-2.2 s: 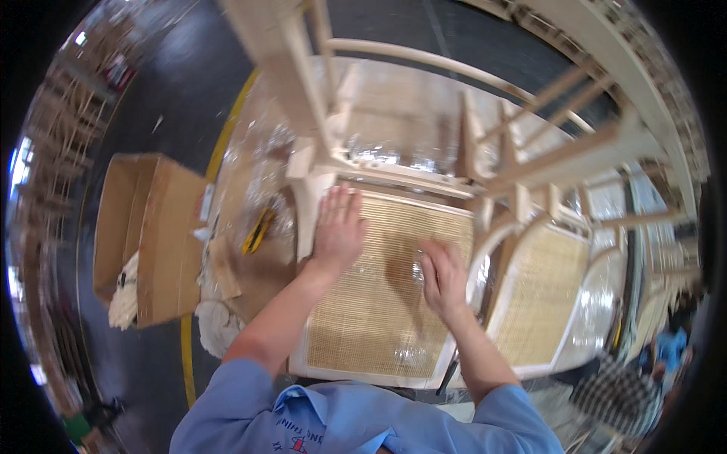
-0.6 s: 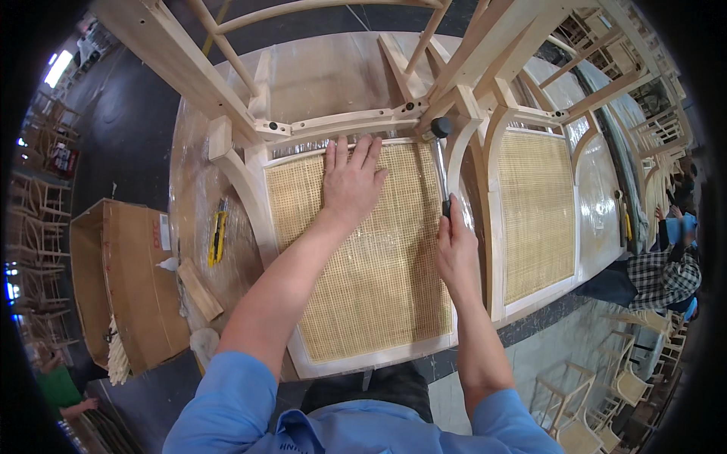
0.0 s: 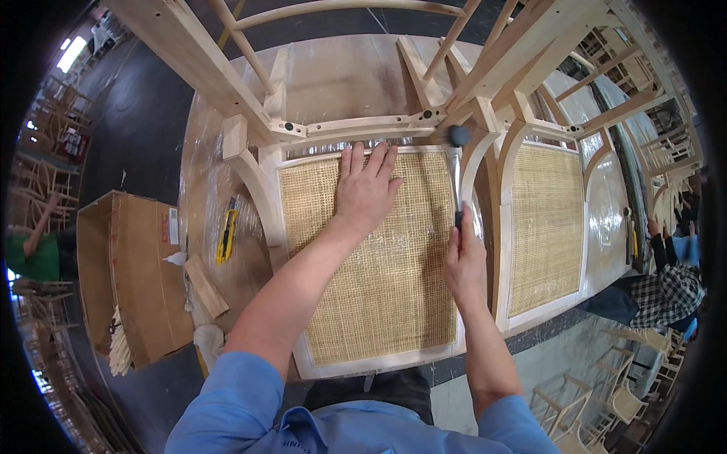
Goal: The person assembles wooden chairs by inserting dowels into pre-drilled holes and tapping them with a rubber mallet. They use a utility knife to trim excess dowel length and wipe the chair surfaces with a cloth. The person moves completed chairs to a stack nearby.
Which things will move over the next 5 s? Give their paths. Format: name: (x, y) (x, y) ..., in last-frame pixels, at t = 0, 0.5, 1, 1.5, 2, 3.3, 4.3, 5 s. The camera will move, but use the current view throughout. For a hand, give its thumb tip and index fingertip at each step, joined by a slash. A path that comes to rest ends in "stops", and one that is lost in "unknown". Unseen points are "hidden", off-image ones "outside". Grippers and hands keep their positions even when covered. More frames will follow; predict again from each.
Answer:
rubber mallet with black handle: (458, 182) (442, 184) (434, 177) (406, 176) (388, 183) (353, 171) (300, 173) (300, 180)
left hand: (400, 179)/(393, 147) (402, 179)/(395, 149) (374, 178)/(367, 147) (362, 177)/(355, 148) (356, 178)/(352, 148) (321, 180)/(309, 151) (281, 221)/(266, 203) (285, 221)/(272, 203)
right hand: (455, 229)/(463, 205) (448, 229)/(458, 198) (441, 226)/(448, 197) (428, 226)/(430, 198) (415, 222)/(418, 192) (389, 222)/(389, 189) (354, 211)/(349, 177) (359, 207)/(353, 178)

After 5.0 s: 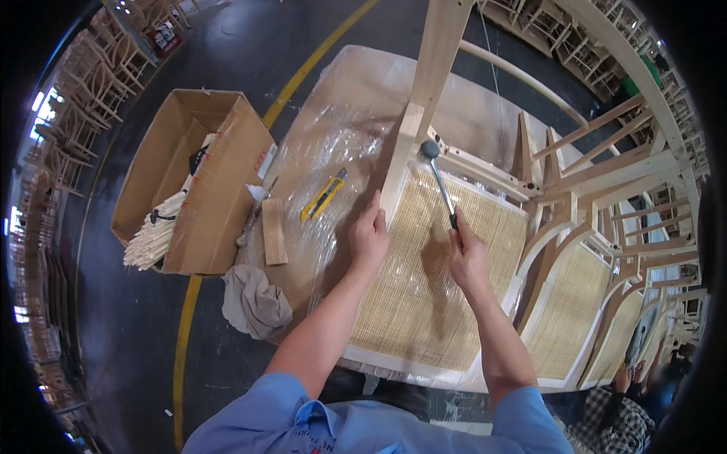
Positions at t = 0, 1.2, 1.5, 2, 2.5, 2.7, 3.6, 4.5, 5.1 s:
rubber mallet with black handle: (443, 190) (492, 212) (483, 216) (484, 229) (487, 287) (509, 296) (510, 257) (487, 159) (546, 232)
small wooden block: (274, 232) (274, 232) (274, 232) (274, 232) (270, 229) (333, 208) (421, 145) (420, 145) (434, 125)
left hand: (382, 213)/(377, 192) (378, 211)/(376, 188) (380, 211)/(376, 190) (327, 228)/(321, 212) (286, 220)/(261, 205) (339, 201)/(318, 170) (424, 150)/(398, 128) (432, 152)/(400, 129) (445, 138)/(414, 104)
right hand: (453, 232)/(458, 208) (485, 249)/(499, 225) (484, 248)/(497, 224) (482, 271)/(491, 246) (479, 328)/(486, 305) (495, 336)/(503, 314) (512, 298)/(514, 275) (516, 201)/(516, 163) (545, 280)/(546, 255)

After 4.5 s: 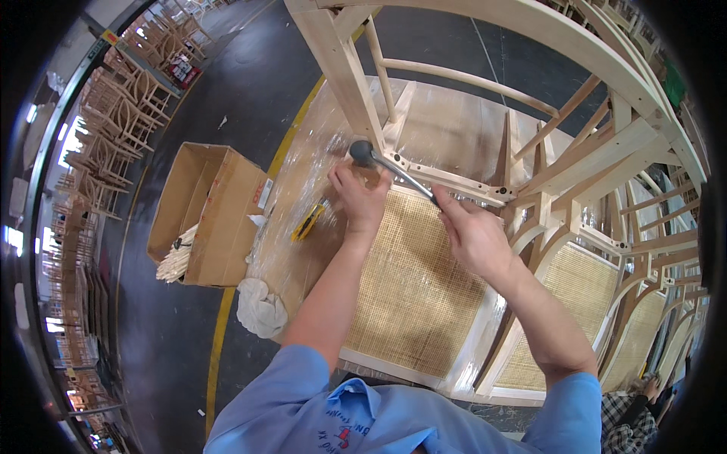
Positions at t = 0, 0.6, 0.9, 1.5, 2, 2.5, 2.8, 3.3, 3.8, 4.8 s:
rubber mallet with black handle: (407, 178) (505, 239) (482, 239) (461, 219) (415, 226) (530, 300) (551, 281) (536, 245) (519, 218) (531, 233)
small wooden block: (366, 170) (358, 157) (367, 168) (369, 170) (365, 178) (505, 205) (520, 212) (498, 203) (486, 201) (445, 183)
left hand: (385, 173)/(350, 158) (378, 163)/(344, 139) (379, 174)/(350, 152) (381, 175)/(348, 156) (379, 180)/(356, 162) (498, 213)/(496, 193) (509, 220)/(512, 202) (484, 207)/(492, 192) (474, 204)/(478, 189) (435, 189)/(435, 169)
right hand: (446, 213)/(440, 176) (504, 289)/(509, 262) (489, 288)/(494, 262) (475, 272)/(478, 242) (444, 277)/(448, 242) (514, 343)/(526, 322) (533, 329)/(552, 303) (529, 289)/(546, 263) (522, 279)/(535, 248) (528, 284)/(538, 255)

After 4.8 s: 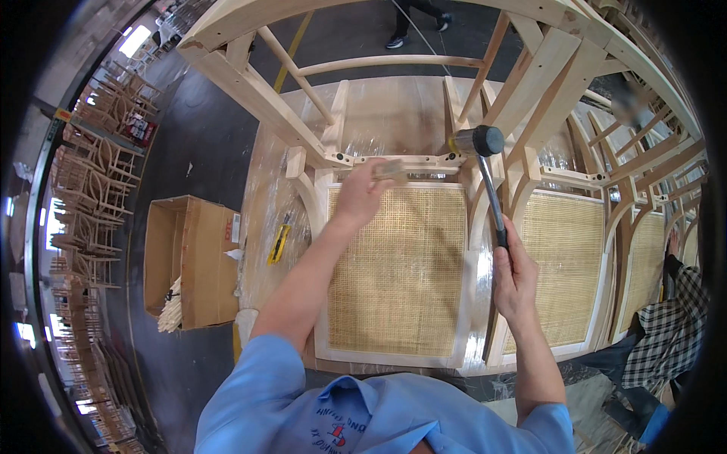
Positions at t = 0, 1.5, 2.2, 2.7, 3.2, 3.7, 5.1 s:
rubber mallet with black handle: (492, 195) (425, 181) (460, 274) (341, 292) (327, 272) (314, 268) (314, 268)
small wooden block: (389, 171) (408, 172) (289, 210) (287, 305) (288, 294) stops
yellow utility knife: (278, 241) (278, 241) (278, 241) (278, 241) (278, 241) (282, 233) (452, 302)
left hand: (387, 179)/(382, 160) (407, 181)/(407, 163) (278, 211)/(267, 186) (281, 291)/(272, 273) (270, 289)/(265, 277) (288, 248)/(279, 236) (364, 182)/(359, 183)
right hand: (500, 248)/(504, 216) (471, 250)/(479, 212) (474, 329)/(482, 301) (337, 341)/(340, 315) (301, 313)/(319, 288) (376, 331)/(379, 315) (446, 304)/(435, 307)

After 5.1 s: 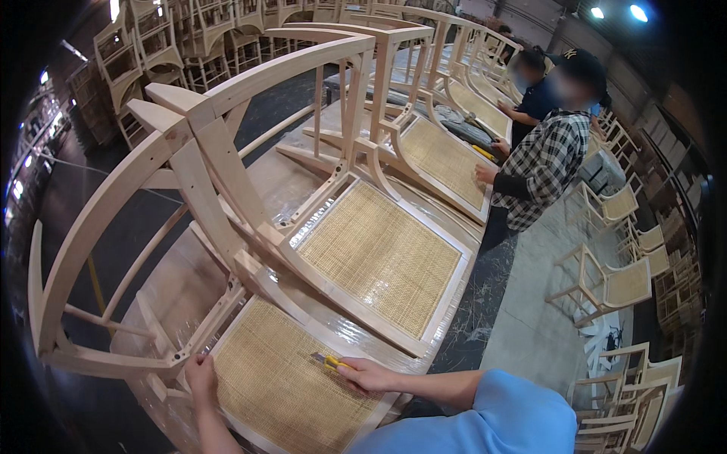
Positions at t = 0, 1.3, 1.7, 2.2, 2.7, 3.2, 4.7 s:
yellow utility knife: (334, 363) (231, 345) (222, 347) (222, 346) (217, 345) (220, 343) (331, 349)
left hand: (208, 356)/(207, 359) (215, 370)/(210, 359) (220, 377)/(213, 362) (221, 376)/(214, 362) (220, 380)/(213, 364) (219, 380)/(213, 362) (204, 355)/(203, 354)
right hand: (336, 368)/(335, 376) (246, 343)/(234, 336) (233, 343)/(222, 337) (231, 342)/(221, 337) (228, 340)/(220, 336) (225, 338)/(221, 332) (340, 351)/(330, 342)

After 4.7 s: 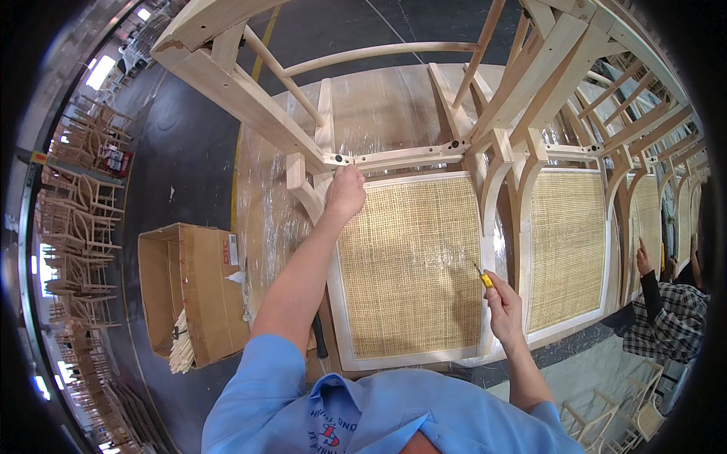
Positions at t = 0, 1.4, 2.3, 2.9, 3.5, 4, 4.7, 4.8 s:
yellow utility knife: (486, 280) (397, 187) (414, 180) (478, 293) (459, 308) (463, 354) (304, 321) (291, 294)
off-white wiping cloth: (271, 355) (271, 355) (271, 355) (271, 355) (271, 355) (273, 347) (282, 351) (288, 349)
left hand: (360, 178)/(358, 177) (370, 181)/(369, 181) (372, 182)/(372, 179) (374, 181)/(371, 179) (299, 302)/(301, 299) (295, 335)/(282, 325) (276, 333)/(275, 332) (287, 332)/(286, 332)
right hand: (487, 287)/(485, 271) (405, 193)/(402, 181) (422, 186)/(417, 173) (480, 302)/(480, 289) (466, 313)/(458, 304) (469, 362)/(462, 349) (307, 331)/(306, 309) (293, 303)/(293, 283)

